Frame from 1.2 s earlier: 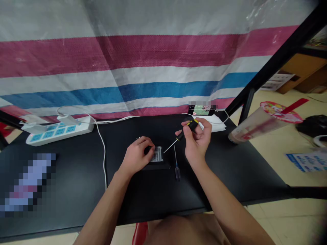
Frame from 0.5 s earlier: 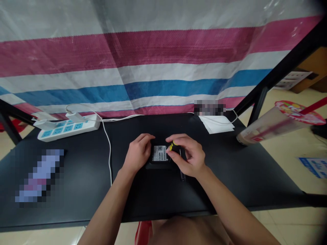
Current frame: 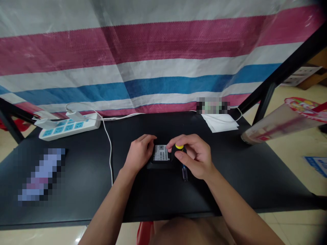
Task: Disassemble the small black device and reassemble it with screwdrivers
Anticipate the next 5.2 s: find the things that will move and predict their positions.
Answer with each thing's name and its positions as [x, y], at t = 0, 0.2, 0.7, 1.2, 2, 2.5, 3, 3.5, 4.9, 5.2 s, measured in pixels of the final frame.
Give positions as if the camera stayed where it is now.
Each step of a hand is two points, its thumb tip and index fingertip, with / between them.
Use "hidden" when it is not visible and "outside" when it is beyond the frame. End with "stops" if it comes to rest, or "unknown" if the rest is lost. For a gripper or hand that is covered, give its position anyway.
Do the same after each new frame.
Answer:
small black device with white label: [161, 154] [162, 154] [159, 156] [159, 156] [162, 155] [160, 149] [161, 146] [154, 137] [163, 152] [162, 153]
black and yellow screwdriver: [177, 149] [176, 149] [176, 151] [180, 157] [184, 151] [188, 152] [222, 118] [190, 130] [183, 137] [196, 133]
left hand: [152, 142]/[157, 140] [152, 141]/[157, 140] [151, 144]/[157, 141] [145, 142]/[154, 138] [133, 135]/[137, 128] [150, 138]/[154, 136] [147, 137]/[148, 138] [137, 134]/[135, 138] [165, 170]/[166, 138] [164, 171]/[166, 140]
right hand: [176, 155]/[176, 146] [177, 156]/[175, 146] [181, 155]/[190, 140] [179, 164]/[173, 149] [167, 168]/[154, 137] [166, 163]/[158, 137] [225, 102]/[226, 95] [179, 129]/[176, 129] [172, 138]/[174, 132] [192, 123]/[196, 115]

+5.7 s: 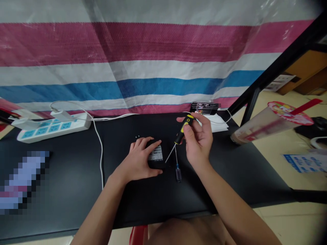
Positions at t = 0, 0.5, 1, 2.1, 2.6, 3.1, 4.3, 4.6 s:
black and yellow screwdriver: [180, 137] [173, 143] [170, 146] [171, 142] [170, 143] [170, 147] [173, 148] [170, 149]
right hand: [185, 126]/[191, 117] [170, 148]/[179, 136] [166, 153]/[172, 139] [168, 148]/[174, 135] [168, 149]/[173, 137] [173, 153]/[172, 148] [179, 148]/[173, 145] [175, 148]/[170, 147]

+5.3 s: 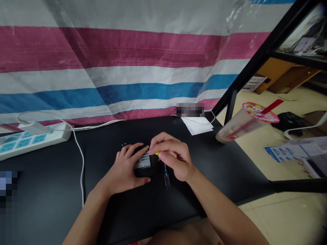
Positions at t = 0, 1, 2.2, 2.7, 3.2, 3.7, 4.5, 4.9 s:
right hand: [159, 155]/[150, 155] [162, 156]/[159, 154] [159, 157]/[151, 153] [156, 163]/[149, 160] [151, 164]/[145, 160] [155, 158]/[146, 155] [149, 168]/[154, 157] [152, 163]/[150, 159]

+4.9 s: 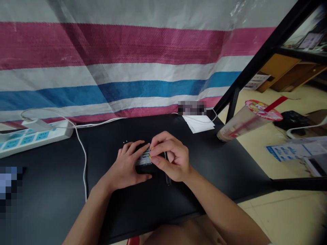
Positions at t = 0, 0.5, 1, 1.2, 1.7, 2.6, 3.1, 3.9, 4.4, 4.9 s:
black and yellow screwdriver: [154, 156] [155, 155] [156, 154] [151, 149] [157, 143] [155, 154] [159, 155] [154, 154] [156, 151] [156, 149]
right hand: [153, 160]/[152, 156] [154, 160]/[155, 156] [161, 155]/[157, 153] [150, 161]/[151, 148] [156, 151]/[161, 136] [157, 158]/[157, 151] [162, 156]/[152, 155] [151, 161]/[152, 153] [163, 152]/[154, 156] [155, 156]/[156, 153]

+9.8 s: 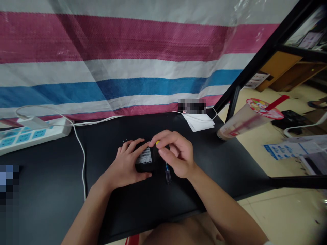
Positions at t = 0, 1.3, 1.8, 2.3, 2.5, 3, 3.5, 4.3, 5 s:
right hand: [159, 153]/[157, 150] [162, 152]/[158, 152] [156, 156]/[159, 151] [156, 155]/[157, 150] [159, 153]/[158, 150] [158, 155]/[157, 151] [161, 155]/[158, 152] [160, 154]/[159, 152] [152, 164]/[157, 149]

